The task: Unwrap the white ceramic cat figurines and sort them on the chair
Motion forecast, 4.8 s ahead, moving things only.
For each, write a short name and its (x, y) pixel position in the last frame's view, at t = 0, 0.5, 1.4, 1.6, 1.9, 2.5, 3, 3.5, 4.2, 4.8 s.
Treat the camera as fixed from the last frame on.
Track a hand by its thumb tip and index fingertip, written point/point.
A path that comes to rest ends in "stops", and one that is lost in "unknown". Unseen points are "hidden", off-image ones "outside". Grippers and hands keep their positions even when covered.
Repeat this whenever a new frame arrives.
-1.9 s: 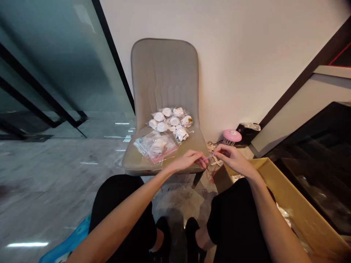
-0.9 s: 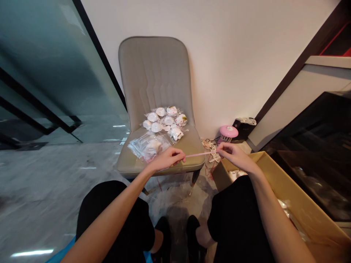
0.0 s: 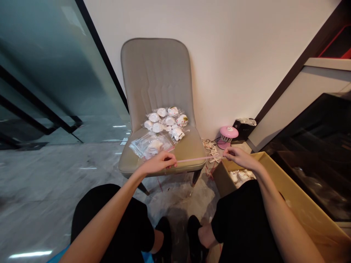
clear plastic bag with pink strip: (197, 167) (197, 167) (198, 165) (199, 164) (201, 168) (202, 171) (204, 174) (206, 179) (205, 179) (202, 180)
left hand: (177, 162)/(176, 168) (175, 160)/(173, 167) (174, 159)/(174, 165) (171, 159)/(171, 163) (176, 163)/(176, 168) (181, 170)/(179, 174) (192, 186)/(190, 181) (197, 196)/(197, 190) (196, 196)/(195, 189) (196, 175)/(195, 174)
right hand: (223, 154)/(226, 158) (225, 153)/(228, 157) (226, 150)/(228, 154) (234, 142)/(235, 146) (240, 133)/(238, 135) (230, 125)/(229, 124) (226, 115)/(228, 112) (215, 131)/(220, 132) (222, 132)/(222, 130) (220, 130)/(217, 128)

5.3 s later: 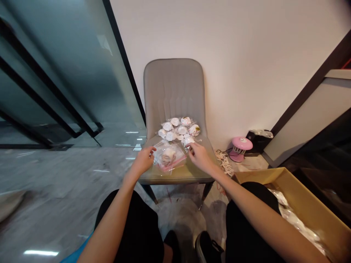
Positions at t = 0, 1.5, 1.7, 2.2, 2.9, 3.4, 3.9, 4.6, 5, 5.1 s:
clear plastic bag with pink strip: (174, 183) (180, 204) (179, 204) (178, 194) stops
wrapped white cat figurine: (168, 155) (168, 153) (168, 153) (168, 156) (170, 161) stops
left hand: (153, 156)/(157, 151) (167, 157)/(169, 152) (166, 157)/(169, 151) (163, 157)/(166, 153) (166, 161)/(169, 157) (167, 160)/(169, 158) (167, 161)/(169, 158) (168, 161)/(171, 159) (168, 164)/(174, 157) (168, 164)/(174, 157)
right hand: (190, 151)/(186, 147) (170, 170)/(169, 168) (170, 171)/(169, 170) (181, 156)/(176, 147) (177, 160)/(174, 158) (177, 160)/(173, 159) (177, 162)/(171, 159) (177, 162)/(175, 163) (177, 161)/(173, 160) (178, 161)/(172, 158)

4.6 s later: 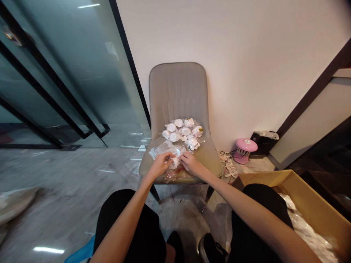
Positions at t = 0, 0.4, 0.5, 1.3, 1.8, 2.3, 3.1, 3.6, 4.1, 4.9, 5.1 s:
clear plastic bag with pink strip: (182, 196) (182, 195) (182, 195) (181, 196) (179, 200) (178, 204) (179, 200) stops
left hand: (172, 160)/(175, 158) (172, 164)/(178, 156) (172, 163)/(178, 157) (167, 166)/(168, 156) (162, 172)/(162, 168) (161, 174)/(163, 170) (162, 172)/(164, 169) (166, 172)/(171, 169) (176, 178)/(179, 174) (174, 185)/(177, 175) (174, 186)/(177, 178)
right hand: (180, 161)/(179, 163) (181, 161)/(177, 159) (181, 161)/(176, 158) (174, 167)/(177, 157) (177, 176)/(178, 169) (174, 175)/(179, 171) (186, 165)/(186, 164) (186, 165)/(185, 163) (188, 162)/(187, 163) (194, 165)/(190, 162) (195, 179)/(185, 174)

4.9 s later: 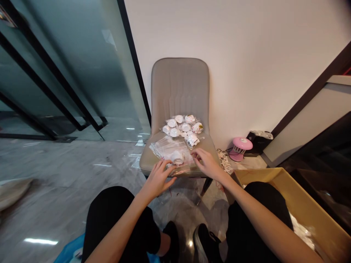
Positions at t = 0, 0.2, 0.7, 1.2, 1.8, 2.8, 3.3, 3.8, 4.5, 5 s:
clear plastic bag with pink strip: (182, 190) (181, 191) (182, 191) (181, 192) (180, 191) (175, 186) (175, 187) (177, 186) (175, 183) (176, 180)
wrapped white cat figurine: (177, 158) (177, 159) (178, 159) (179, 161) (178, 167) (175, 161) stops
left hand: (174, 177)/(178, 168) (174, 178)/(177, 171) (168, 176)/(174, 165) (176, 176)/(178, 176) (169, 179)/(171, 180) (165, 168)/(169, 165) (169, 170)/(171, 170) (170, 168)/(166, 170) (167, 162)/(166, 165) (167, 159)/(166, 163)
right hand: (194, 159)/(190, 156) (195, 172)/(185, 167) (190, 169)/(185, 167) (193, 169)/(190, 169) (190, 168)/(187, 169) (187, 162)/(184, 162) (186, 165)/(184, 165) (190, 161)/(188, 162) (189, 163)/(188, 164) (188, 159)/(188, 163)

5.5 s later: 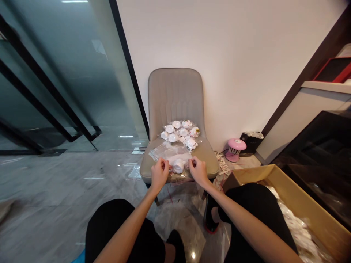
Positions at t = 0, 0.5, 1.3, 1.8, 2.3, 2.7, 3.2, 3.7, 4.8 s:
clear plastic bag with pink strip: (179, 184) (179, 181) (181, 177) (181, 177) (180, 176) (180, 175) (180, 172) (180, 172) (182, 170)
right hand: (190, 160)/(189, 165) (189, 158)/(189, 163) (188, 164)/(189, 168) (187, 164)/(189, 170) (189, 164)/(189, 170) (189, 164)/(190, 169) (195, 160)/(193, 162) (181, 183)/(181, 163) (182, 183)/(183, 162)

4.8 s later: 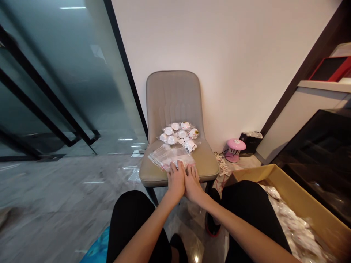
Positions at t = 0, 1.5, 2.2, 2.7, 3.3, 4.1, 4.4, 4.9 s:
clear plastic bag with pink strip: (181, 172) (183, 162) (179, 164) stops
left hand: (180, 170)/(179, 162) (181, 138)/(177, 132) (181, 136)/(170, 126) (181, 139)/(175, 126) (180, 138)/(173, 123) (180, 137)/(175, 126) (179, 138)/(175, 128) (178, 138)/(175, 130)
right hand: (181, 185)/(182, 165) (203, 145)/(202, 144) (186, 145)/(186, 129) (184, 139)/(182, 124) (182, 137)/(185, 126) (184, 136)/(185, 128) (187, 135)/(184, 129) (188, 133)/(184, 129)

